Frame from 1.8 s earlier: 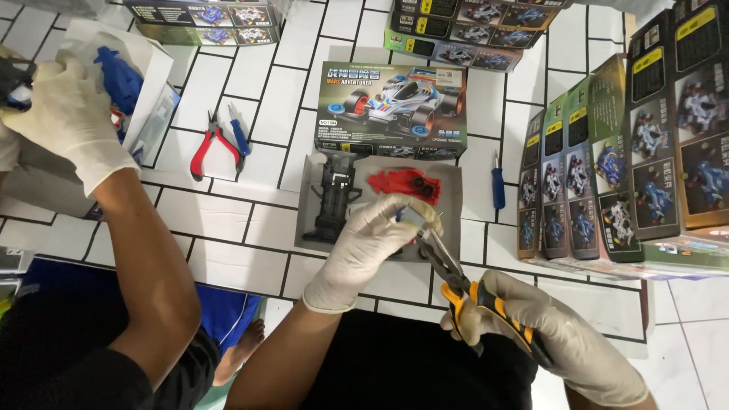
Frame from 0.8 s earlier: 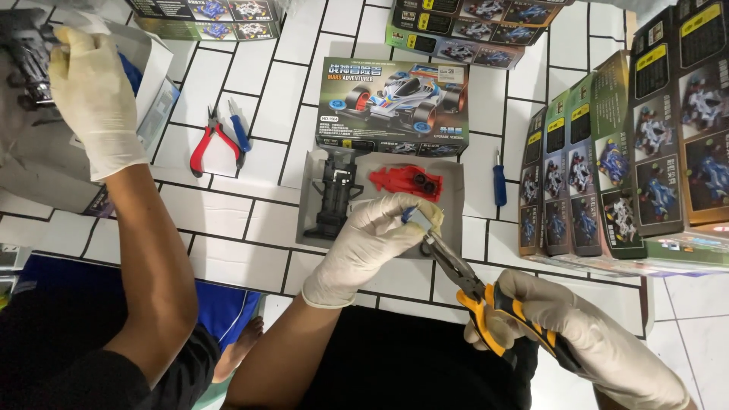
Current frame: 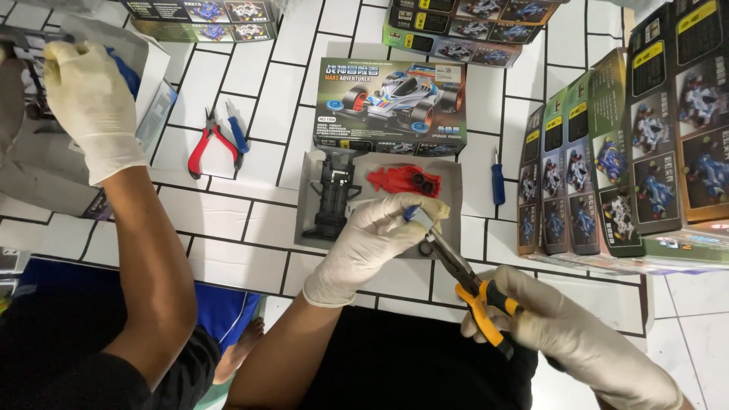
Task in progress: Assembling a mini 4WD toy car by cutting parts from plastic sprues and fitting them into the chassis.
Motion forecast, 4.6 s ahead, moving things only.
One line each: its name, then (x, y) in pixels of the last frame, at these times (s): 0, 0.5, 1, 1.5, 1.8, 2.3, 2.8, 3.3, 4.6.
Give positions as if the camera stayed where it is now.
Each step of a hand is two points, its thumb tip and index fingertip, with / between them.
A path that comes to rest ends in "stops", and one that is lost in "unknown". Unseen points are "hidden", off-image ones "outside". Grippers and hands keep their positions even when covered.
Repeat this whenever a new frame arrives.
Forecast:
yellow and black long-nose pliers: (481, 293) (460, 296) (456, 291) (467, 299) (468, 298) (496, 312) (522, 344) (599, 338) (502, 229)
small silver motor with blue cap: (419, 218) (415, 218) (414, 205) (422, 208) (425, 208) (430, 263) (454, 310) hidden hidden
left hand: (427, 228)/(435, 211) (422, 228)/(445, 224) (409, 211)/(441, 213) (419, 215)/(450, 221) (423, 213)/(452, 225) (446, 292)/(467, 207) (468, 324)/(446, 291) (415, 265)/(413, 237) (403, 222)/(406, 205)
right hand: (508, 318)/(470, 305) (457, 328)/(427, 301) (465, 306)/(423, 301) (473, 314)/(433, 312) (475, 309)/(435, 312) (504, 339)/(478, 318) (530, 371)/(510, 360) (615, 369)/(588, 331) (496, 247)/(485, 246)

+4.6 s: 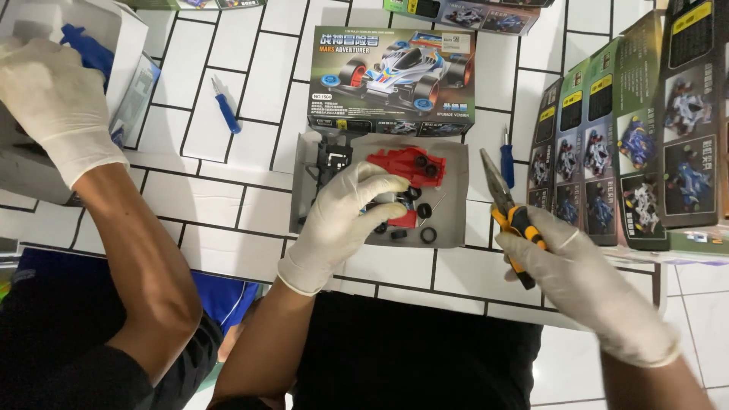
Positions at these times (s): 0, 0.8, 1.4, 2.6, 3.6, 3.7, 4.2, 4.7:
yellow and black long-nose pliers: (510, 216) (479, 184) (476, 188) hidden hidden hidden hidden hidden
black toy car chassis: (330, 165) (330, 165) (328, 172) (386, 156) (366, 155) (367, 156) (376, 163) (310, 131)
left hand: (403, 209)/(407, 191) (405, 208)/(399, 189) (332, 178)/(316, 142) (377, 157)/(383, 95) (371, 183)/(343, 114) (374, 175)/(348, 120) (355, 125)/(403, 158) (277, 112)/(323, 108)
right hand: (503, 236)/(491, 234) (471, 199)/(497, 157) (467, 209)/(496, 168) (399, 153)/(399, 124) (394, 194)/(390, 163) (393, 196)/(385, 166) (396, 187)/(399, 186) (403, 176)/(402, 170)

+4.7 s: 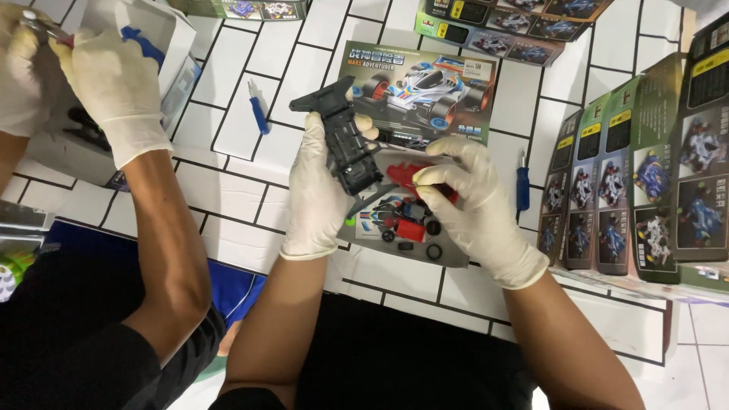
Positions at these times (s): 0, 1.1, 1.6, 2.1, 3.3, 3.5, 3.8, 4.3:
black toy car chassis: (345, 137) (416, 169) (416, 168) (417, 168) (345, 164) (359, 184) (369, 193) (377, 206)
left hand: (310, 119)/(352, 119) (399, 127)/(414, 158) (399, 133)/(415, 161) (401, 135)/(413, 154) (344, 155)/(306, 130) (344, 160)/(325, 144) (348, 180)/(334, 161) (385, 213)/(373, 182)
right hand: (421, 190)/(421, 184) (411, 199)/(409, 187) (410, 203)/(406, 192) (411, 198)/(415, 200) (445, 214)/(437, 191) (434, 213)/(424, 196) (446, 201)/(430, 185) (439, 215)/(423, 201)

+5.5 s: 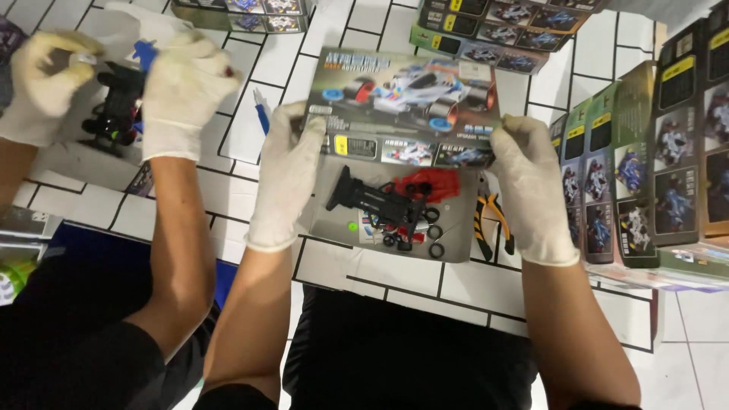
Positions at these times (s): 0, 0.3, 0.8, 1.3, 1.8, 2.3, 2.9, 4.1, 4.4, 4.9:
Mars Adventurer box lid: (403, 102) (383, 152) (389, 194) (397, 203) (393, 194) (391, 190) (395, 192) stops
left hand: (321, 120)/(317, 108) (302, 167)/(301, 158) (312, 221)/(306, 196) (341, 219)/(315, 175) (343, 207)/(302, 170) (373, 234)/(312, 168) (370, 248)/(319, 170) (374, 248)/(320, 172) (376, 250)/(321, 173) (438, 178)/(425, 126)
right hand: (488, 130)/(497, 116) (466, 158)/(471, 139) (459, 230)/(473, 196) (480, 258)/(492, 223) (465, 263)/(471, 223) (451, 227)/(457, 221) (455, 234)/(462, 224) (468, 232)/(475, 220) (474, 236)/(480, 218) (479, 186)/(497, 156)

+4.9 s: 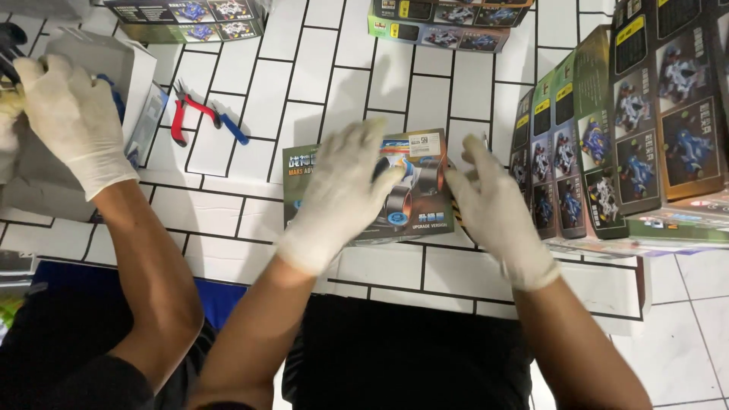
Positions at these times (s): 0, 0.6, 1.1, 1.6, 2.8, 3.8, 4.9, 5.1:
Mars Adventurer box lid: (370, 189) (369, 192) (368, 191) (367, 192) (363, 191) (355, 193) stops
tall stack of toy car kit boxes: (615, 142) (615, 142) (615, 142) (615, 142) (615, 142) (662, 123) outside outside
left hand: (405, 169)/(387, 118) (455, 131)/(433, 143) (460, 129)/(429, 143) (448, 133)/(433, 135) (432, 136)/(426, 135) (507, 234)/(563, 173) (532, 89)/(561, 30) (525, 80)/(558, 26)
right hand: (447, 173)/(464, 140) (437, 141)/(445, 118) (440, 141)/(445, 119) (435, 142)/(441, 126) (426, 148)/(435, 129) (612, 251)/(663, 227) (601, 104)/(652, 88) (600, 97)/(649, 82)

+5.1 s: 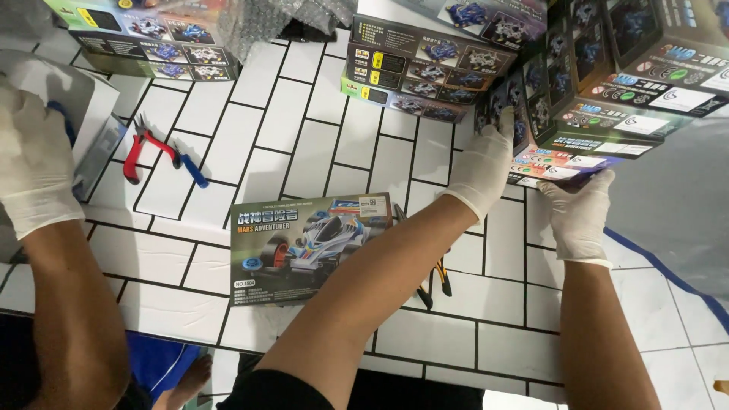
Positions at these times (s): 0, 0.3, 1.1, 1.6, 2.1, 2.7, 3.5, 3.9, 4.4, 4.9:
Mars Adventurer box lid: (311, 248) (311, 248) (318, 246) (349, 228) (546, 281) (534, 260) (527, 256) stops
tall stack of toy car kit boxes: (592, 87) (590, 93) (566, 121) (566, 121) (566, 121) (566, 121) (594, 102) (591, 100) (597, 97) (603, 101)
left hand: (480, 153)/(508, 111) (486, 163)/(501, 115) (255, 266)/(228, 239) (265, 225)/(243, 193) (519, 201)/(524, 172) (511, 345)/(514, 268) (493, 151)/(501, 160) (503, 135)/(500, 151) (502, 152)/(523, 130) (521, 153)/(517, 105)
right hand: (542, 176)/(581, 169) (544, 182)/(588, 159) (383, 244)/(398, 227) (412, 243)/(415, 239) (577, 357)/(595, 334) (548, 353)/(572, 331) (651, 144)/(610, 141) (635, 151)/(597, 145) (620, 148)/(585, 140) (572, 152)/(633, 123)

